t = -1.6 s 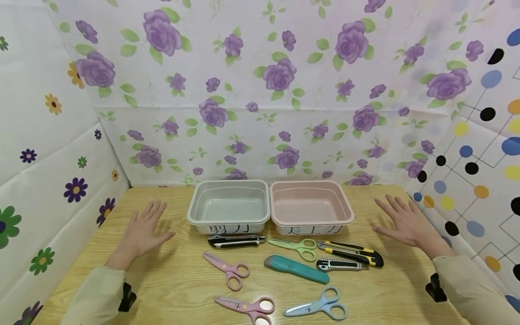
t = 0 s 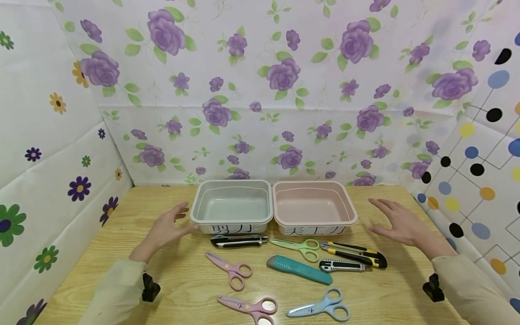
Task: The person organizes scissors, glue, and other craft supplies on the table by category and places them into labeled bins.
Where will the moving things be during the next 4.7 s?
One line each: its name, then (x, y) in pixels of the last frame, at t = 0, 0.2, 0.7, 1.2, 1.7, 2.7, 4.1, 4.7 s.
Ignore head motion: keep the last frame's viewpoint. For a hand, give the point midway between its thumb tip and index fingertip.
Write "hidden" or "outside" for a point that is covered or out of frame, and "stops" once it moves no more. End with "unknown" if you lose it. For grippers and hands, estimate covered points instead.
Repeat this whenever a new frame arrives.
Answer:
right hand: (364, 212) (361, 212) (351, 211) (336, 211) (317, 214) (288, 225) (251, 253) (242, 269)

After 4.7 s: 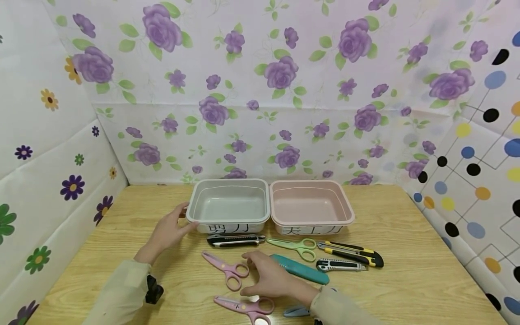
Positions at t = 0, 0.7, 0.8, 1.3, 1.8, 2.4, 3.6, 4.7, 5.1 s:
small pink scissors: (227, 268) (227, 268) (227, 268) (227, 269) (229, 267) (232, 271) (231, 272) (239, 252) (242, 239)
right hand: (239, 269) (237, 272) (237, 273) (232, 276) (234, 272) (240, 271) (240, 268) (249, 250) (252, 237)

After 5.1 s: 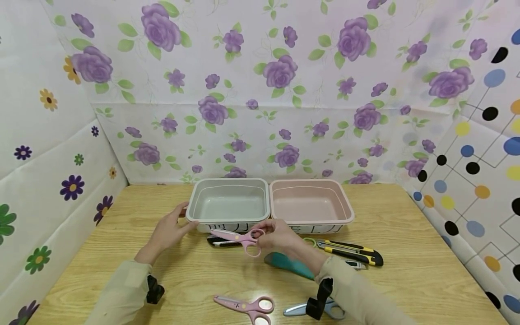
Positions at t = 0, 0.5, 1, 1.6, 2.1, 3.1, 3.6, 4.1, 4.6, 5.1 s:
small pink scissors: (242, 238) (244, 225) (245, 217) (244, 207) (241, 204) (236, 206) (235, 210) (234, 209) (233, 209) (229, 214)
right hand: (252, 237) (254, 222) (254, 212) (252, 204) (247, 199) (242, 199) (240, 203) (240, 201) (239, 199) (238, 194)

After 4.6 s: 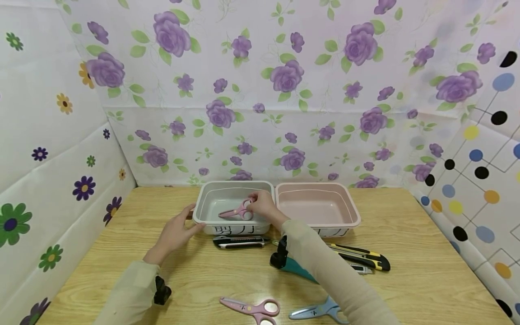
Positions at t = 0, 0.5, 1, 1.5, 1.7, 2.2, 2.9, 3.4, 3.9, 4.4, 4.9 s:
right hand: (245, 201) (245, 196) (247, 196) (249, 209) (251, 216) (257, 245) (269, 279) (269, 288) (265, 297) (264, 302) (267, 303)

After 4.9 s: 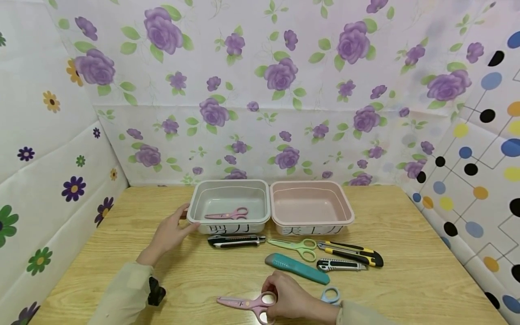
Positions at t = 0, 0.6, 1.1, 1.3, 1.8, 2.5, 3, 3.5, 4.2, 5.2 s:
pink scissors with dark blade marking: (253, 305) (254, 298) (254, 294) (255, 291) (259, 283) (261, 262) (262, 245) (261, 236) (255, 225) (254, 216)
right hand: (262, 301) (261, 292) (260, 286) (260, 283) (265, 276) (267, 254) (267, 238) (265, 229) (259, 218) (258, 208)

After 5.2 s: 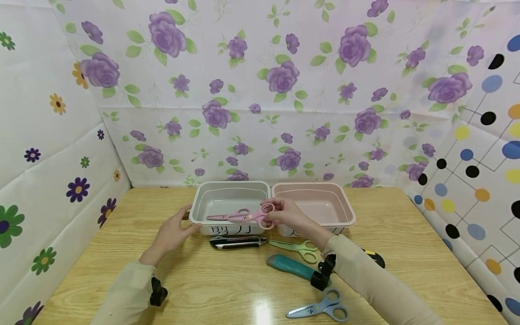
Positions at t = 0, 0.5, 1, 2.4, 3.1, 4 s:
pink scissors with dark blade marking: (256, 217) (255, 212) (255, 209) (245, 209) (244, 206) (243, 204)
right hand: (260, 209) (259, 205) (257, 202) (244, 201) stops

